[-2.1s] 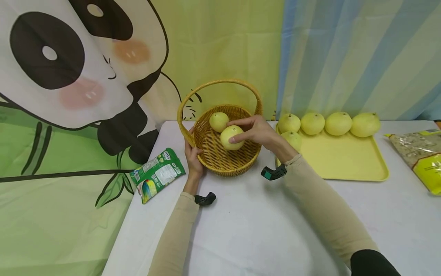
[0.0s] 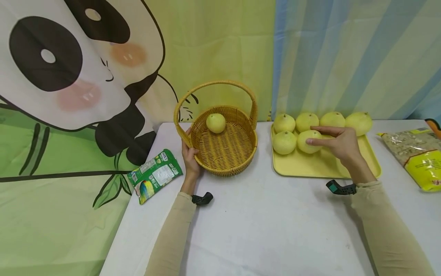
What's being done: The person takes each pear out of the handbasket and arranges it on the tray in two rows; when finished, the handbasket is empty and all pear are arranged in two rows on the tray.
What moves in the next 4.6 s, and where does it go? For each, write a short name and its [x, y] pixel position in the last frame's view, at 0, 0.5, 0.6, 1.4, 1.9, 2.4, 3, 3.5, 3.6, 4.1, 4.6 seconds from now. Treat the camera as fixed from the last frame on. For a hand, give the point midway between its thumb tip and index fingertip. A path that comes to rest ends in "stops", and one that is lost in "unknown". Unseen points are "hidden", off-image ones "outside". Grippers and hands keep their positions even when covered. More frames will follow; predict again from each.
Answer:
yellow-green pear: [216, 123] [216, 123] [216, 123] [216, 123] [216, 123] [215, 123] [215, 123] [216, 128] [216, 129] [218, 134] [226, 134]
right hand: [311, 134] [311, 135] [310, 135] [282, 129] [228, 133] [216, 121] [210, 120] [214, 126] [214, 126] [212, 132] [222, 131]

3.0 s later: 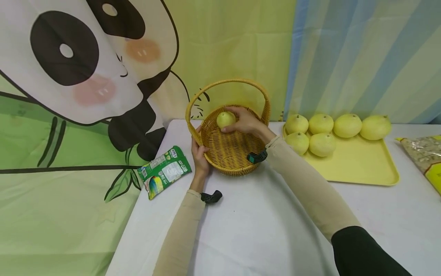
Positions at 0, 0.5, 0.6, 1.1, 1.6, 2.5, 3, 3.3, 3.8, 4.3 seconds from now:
yellow-green pear: [226, 121] [226, 127] [226, 127] [228, 133] [237, 133] [298, 130] [349, 134] [358, 141] [355, 147] [351, 149]
right hand: [221, 119] [224, 124] [224, 125] [222, 131] [233, 130] [298, 125] [352, 128] [360, 135] [357, 140] [354, 142]

